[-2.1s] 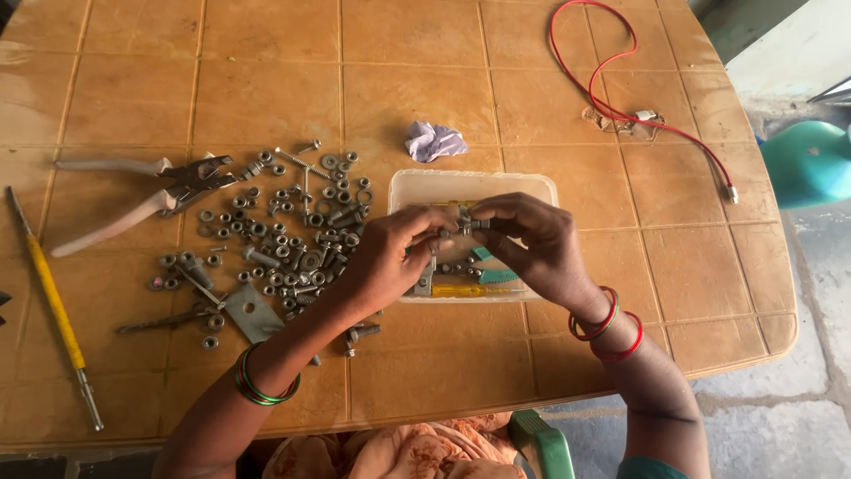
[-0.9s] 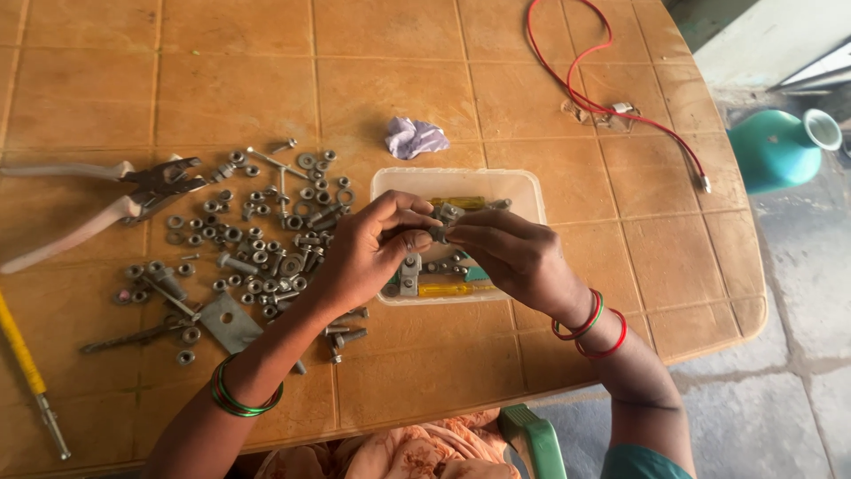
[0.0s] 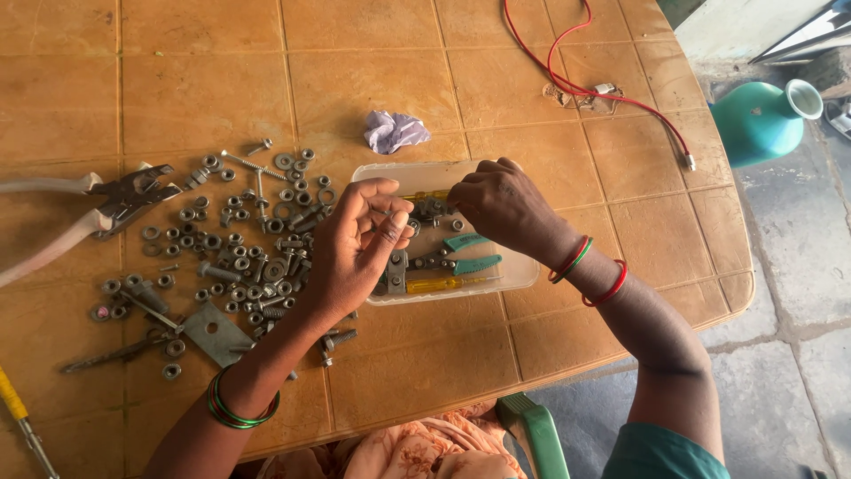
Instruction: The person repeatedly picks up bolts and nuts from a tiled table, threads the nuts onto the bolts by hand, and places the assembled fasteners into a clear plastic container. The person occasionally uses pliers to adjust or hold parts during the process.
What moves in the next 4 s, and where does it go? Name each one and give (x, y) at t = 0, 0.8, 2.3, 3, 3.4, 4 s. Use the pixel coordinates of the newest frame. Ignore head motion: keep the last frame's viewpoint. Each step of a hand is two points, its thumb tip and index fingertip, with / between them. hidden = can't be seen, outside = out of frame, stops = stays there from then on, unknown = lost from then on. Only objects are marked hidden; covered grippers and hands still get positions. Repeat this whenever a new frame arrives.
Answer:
short steel bolt with nut: (449, 209) (456, 205) (461, 204) (476, 198) stops
left hand: (400, 216)/(396, 190) (404, 221)/(406, 212) (399, 224)/(398, 194) (419, 236)/(416, 214) (408, 255)/(418, 254) (410, 283)/(419, 270)
right hand: (456, 204)/(455, 205) (475, 203)/(474, 206) (466, 209)/(467, 203) (508, 204)/(502, 185) (524, 245)/(519, 231) (527, 252)/(522, 238)

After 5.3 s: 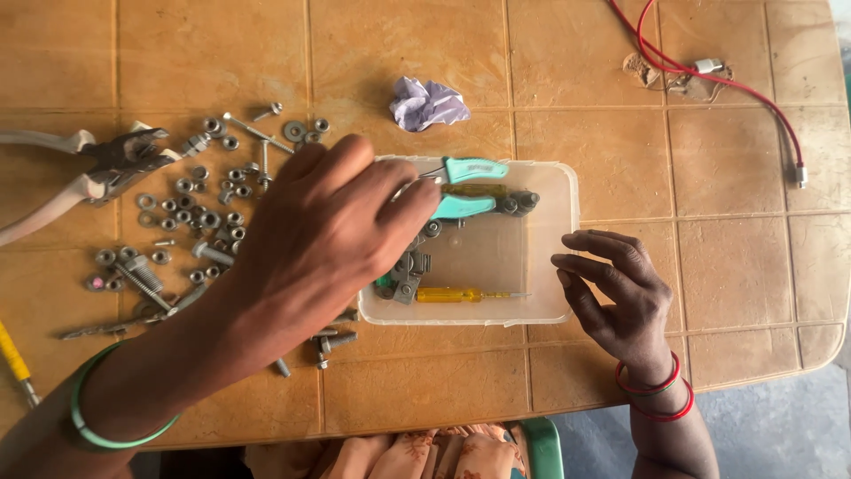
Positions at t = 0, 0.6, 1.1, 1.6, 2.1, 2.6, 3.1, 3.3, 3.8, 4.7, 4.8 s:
teal-handled cutting pliers: (441, 188) (410, 195) (432, 174) (422, 157) (404, 157) (396, 157) (396, 157) (394, 163) (435, 154) (404, 161) (403, 158)
left hand: (400, 199)/(414, 183) (380, 201)/(384, 190) (400, 145)/(433, 118) (409, 124)/(425, 104) (407, 136)/(418, 103) (360, 232)/(360, 205) (350, 283)/(352, 258) (354, 276)/(356, 253) (374, 233)/(340, 148) (387, 149)/(392, 123) (389, 149)/(394, 122)
right hand: (565, 268)/(562, 258) (570, 263)/(566, 252) (564, 264)/(558, 253) (562, 265)/(557, 252) (562, 266)/(556, 253) (566, 233)/(566, 218) (426, 172)/(422, 110) (397, 150)/(385, 122) (522, 153)/(543, 127) (464, 180)/(457, 163) (462, 180)/(455, 163)

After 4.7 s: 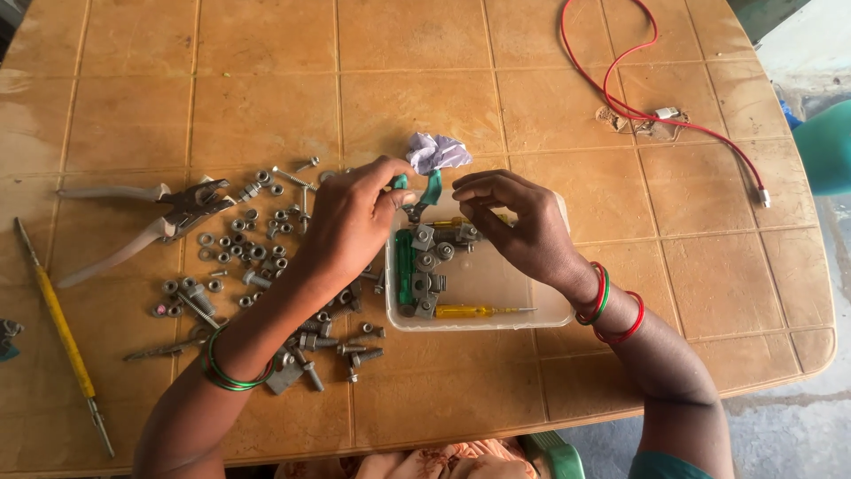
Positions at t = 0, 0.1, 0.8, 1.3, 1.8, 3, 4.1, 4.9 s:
left hand: (403, 188)/(406, 167) (404, 189)/(408, 167) (412, 190)/(404, 165) (411, 195)/(398, 154) (314, 241)/(304, 215) (224, 323)/(215, 308) (98, 392)/(79, 375) (238, 270)/(226, 255)
right hand: (468, 209)/(461, 195) (466, 209)/(459, 195) (464, 214)/(456, 200) (466, 216)/(455, 194) (466, 204)/(456, 191) (526, 381)/(526, 370) (576, 422)/(579, 404) (527, 413)/(531, 386)

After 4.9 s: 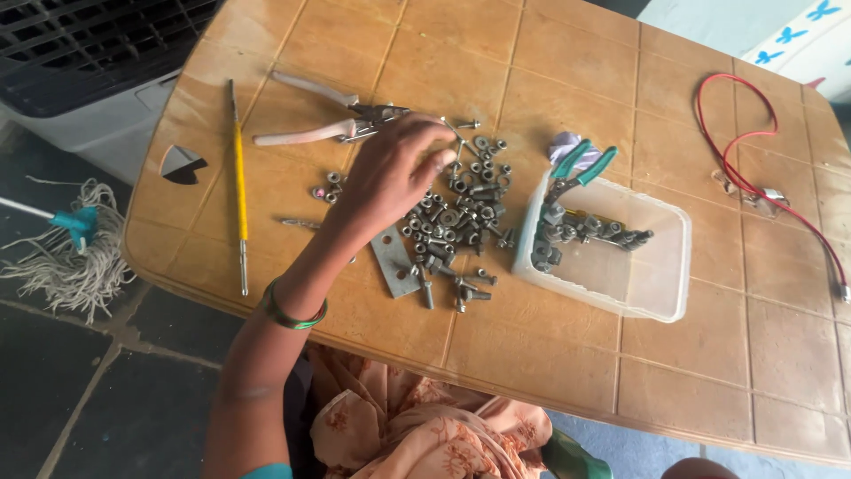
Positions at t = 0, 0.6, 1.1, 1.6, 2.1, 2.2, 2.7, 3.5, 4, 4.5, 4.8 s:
short steel bolt: hidden hidden hidden (441, 211) (482, 238) (489, 236) (497, 253) (510, 236) stops
small steel washer: hidden hidden hidden hidden hidden hidden hidden (426, 216) (495, 221) (501, 226) (508, 235)
left hand: (447, 153)/(444, 138) (436, 170)/(442, 165) (465, 202)/(445, 193) (441, 219)/(437, 209) (476, 242)/(486, 231) (480, 243)/(488, 232) (483, 252)/(496, 243) (424, 217)/(420, 214) (487, 225)/(499, 212) (492, 235)/(502, 219) (498, 239)/(505, 223)
right hand: (615, 367)/(625, 345) (500, 259)/(493, 242) (491, 258)/(481, 246) (491, 259)/(482, 245) (502, 252)/(508, 229) (499, 253)/(505, 232) (495, 265)/(501, 242) (515, 247)/(518, 226) (520, 244)/(520, 223) (515, 245)/(519, 229) (514, 249)/(517, 227)

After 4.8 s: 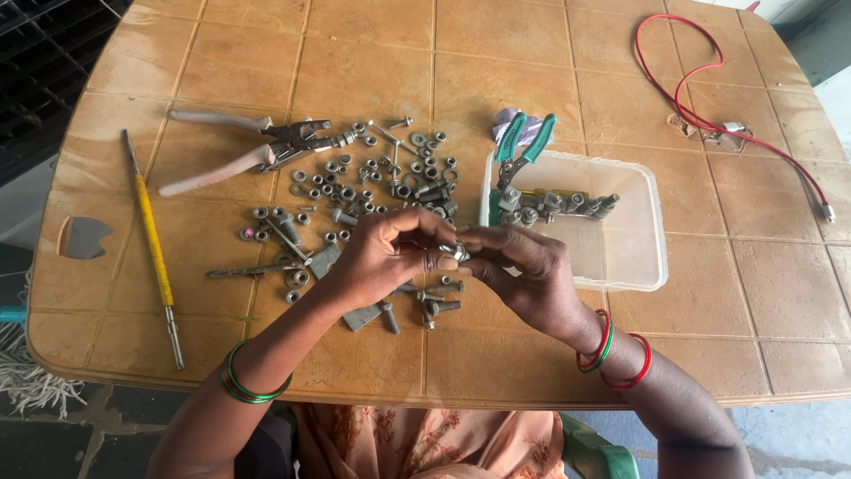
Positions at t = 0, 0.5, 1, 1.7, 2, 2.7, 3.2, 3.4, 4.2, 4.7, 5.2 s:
short steel bolt: (457, 253) (451, 266) (450, 258) (452, 256) (450, 256) (461, 251) (460, 244) (458, 242) (464, 245) (469, 241) (597, 179)
steel hex nut: hidden hidden (374, 240) (443, 249) (448, 254) (460, 248) (459, 241) (457, 239) (463, 242) (469, 238) (597, 179)
left hand: (449, 260)/(453, 240) (366, 239)/(365, 226) (378, 240)/(374, 237) (433, 256)/(442, 242) (441, 260)/(442, 237) (438, 245)/(446, 228) (446, 259)/(452, 228) (445, 255)/(452, 218) (448, 254)/(459, 221) (451, 260)/(460, 233) (442, 233)/(445, 209)
right hand: (468, 267)/(465, 242) (461, 276)/(459, 255) (459, 272)/(456, 249) (465, 270)/(460, 246) (465, 271)/(463, 232) (466, 270)/(466, 240) (466, 261)/(469, 238) (465, 262)/(463, 232) (478, 251)/(468, 239) (489, 247)/(488, 231) (598, 184)/(601, 177)

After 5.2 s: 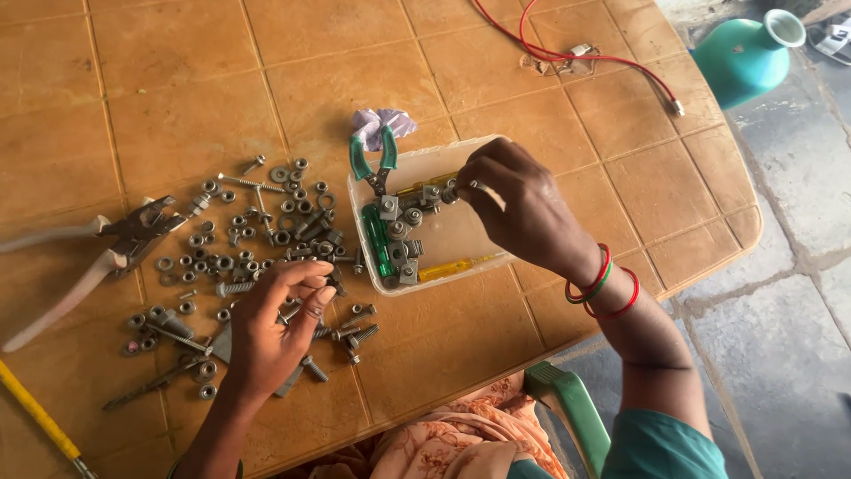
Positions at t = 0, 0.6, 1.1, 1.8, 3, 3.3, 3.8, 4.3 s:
short steel bolt: (459, 189) (423, 228) (423, 236) (425, 236) hidden hidden hidden hidden
steel hex nut: (459, 189) (423, 228) (423, 236) (425, 236) hidden hidden hidden hidden
long silver hex bolt: (235, 287) (235, 287) (235, 287) (235, 287) (241, 299) (243, 301) (243, 283) (190, 272)
left hand: (330, 292)/(323, 268) (342, 312)/(336, 283) (350, 323)/(347, 292) (353, 321)/(351, 289) (245, 292)/(233, 268) (220, 317)/(210, 298) (212, 297)/(213, 281) (142, 294)/(132, 267)
right hand: (463, 191)/(462, 185) (425, 232)/(425, 226) (429, 235)/(433, 233) (433, 227)/(432, 230) (319, 320)/(301, 315) (320, 322)/(304, 319) (317, 322)/(300, 316) (280, 302)/(253, 290)

